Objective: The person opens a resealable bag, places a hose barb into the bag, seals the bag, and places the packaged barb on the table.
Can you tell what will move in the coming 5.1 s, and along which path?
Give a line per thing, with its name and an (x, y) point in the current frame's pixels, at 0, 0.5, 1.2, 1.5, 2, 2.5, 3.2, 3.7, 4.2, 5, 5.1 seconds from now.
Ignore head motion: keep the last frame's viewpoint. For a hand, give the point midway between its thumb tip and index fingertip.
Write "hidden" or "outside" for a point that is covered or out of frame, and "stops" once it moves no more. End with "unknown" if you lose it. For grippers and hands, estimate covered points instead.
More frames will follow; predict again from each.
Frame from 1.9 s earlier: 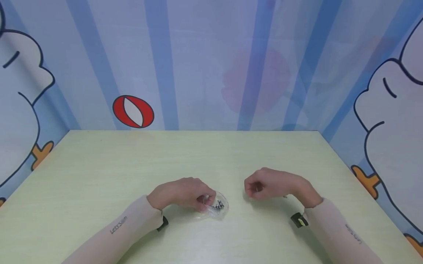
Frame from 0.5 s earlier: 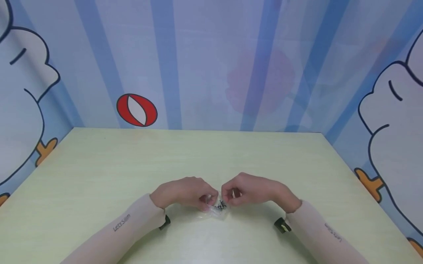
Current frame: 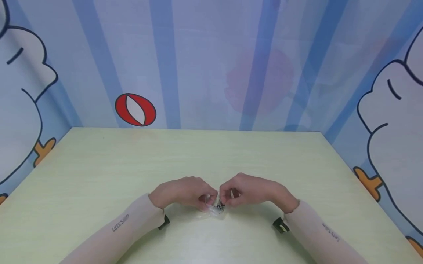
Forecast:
small metal hose barb: (286, 196) (286, 196) (286, 196) (286, 196) (286, 196) (286, 196) (286, 196) (286, 196) (283, 195) (275, 195) (274, 194)
right hand: (225, 198) (228, 195) (240, 188) (246, 183) (257, 180) (265, 184) (275, 187) (278, 191) (278, 192) (274, 189) (273, 189)

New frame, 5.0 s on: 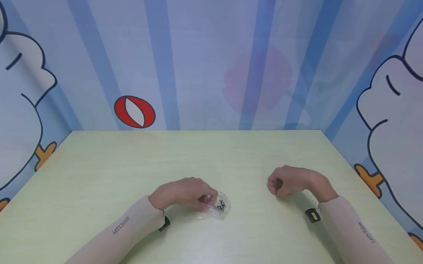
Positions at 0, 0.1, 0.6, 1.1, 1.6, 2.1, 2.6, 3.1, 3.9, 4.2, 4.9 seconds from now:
small metal hose barb: (276, 194) (274, 194) (265, 193) (255, 190) (242, 189) (230, 195) (225, 201) (224, 203) hidden hidden hidden
right hand: (274, 188) (273, 188) (264, 189) (254, 185) (242, 184) (231, 191) (226, 195) (226, 195) (227, 194) (226, 195) (227, 200)

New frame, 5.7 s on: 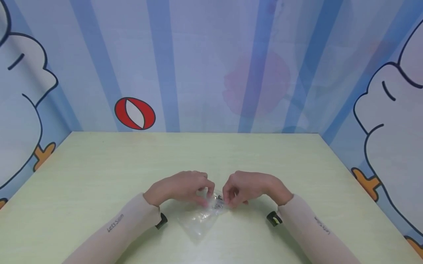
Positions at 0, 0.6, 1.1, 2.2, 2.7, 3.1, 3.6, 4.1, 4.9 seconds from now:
clear resealable plastic bag: (204, 215) (206, 214) (210, 209) (212, 174) (211, 158) (211, 149) (212, 141) (219, 136) (209, 150)
left hand: (207, 197) (205, 191) (206, 186) (201, 157) (199, 134) (197, 129) (206, 141) (198, 163) (199, 142)
right hand: (228, 200) (230, 190) (232, 182) (233, 153) (232, 138) (234, 129) (238, 120) (249, 113) (233, 124)

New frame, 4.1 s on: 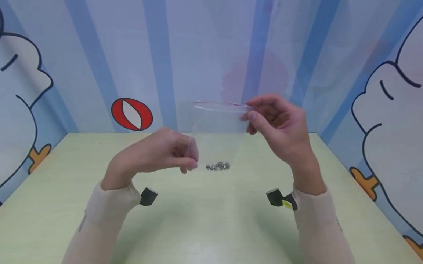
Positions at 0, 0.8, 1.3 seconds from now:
clear resealable plastic bag: (216, 136) (206, 151) (208, 150)
left hand: (195, 165) (196, 143) (197, 139)
right hand: (246, 113) (230, 124) (233, 124)

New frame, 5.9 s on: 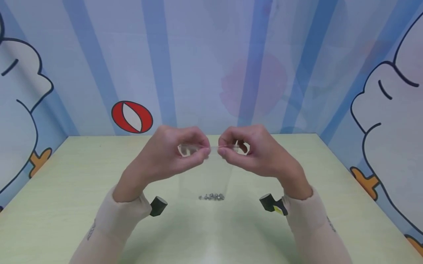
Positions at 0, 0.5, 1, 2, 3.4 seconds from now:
clear resealable plastic bag: (206, 173) (204, 176) (202, 174) (215, 164) (212, 213)
left hand: (207, 152) (210, 154) (204, 153) (188, 144) (187, 191)
right hand: (222, 152) (219, 155) (224, 152) (240, 144) (234, 186)

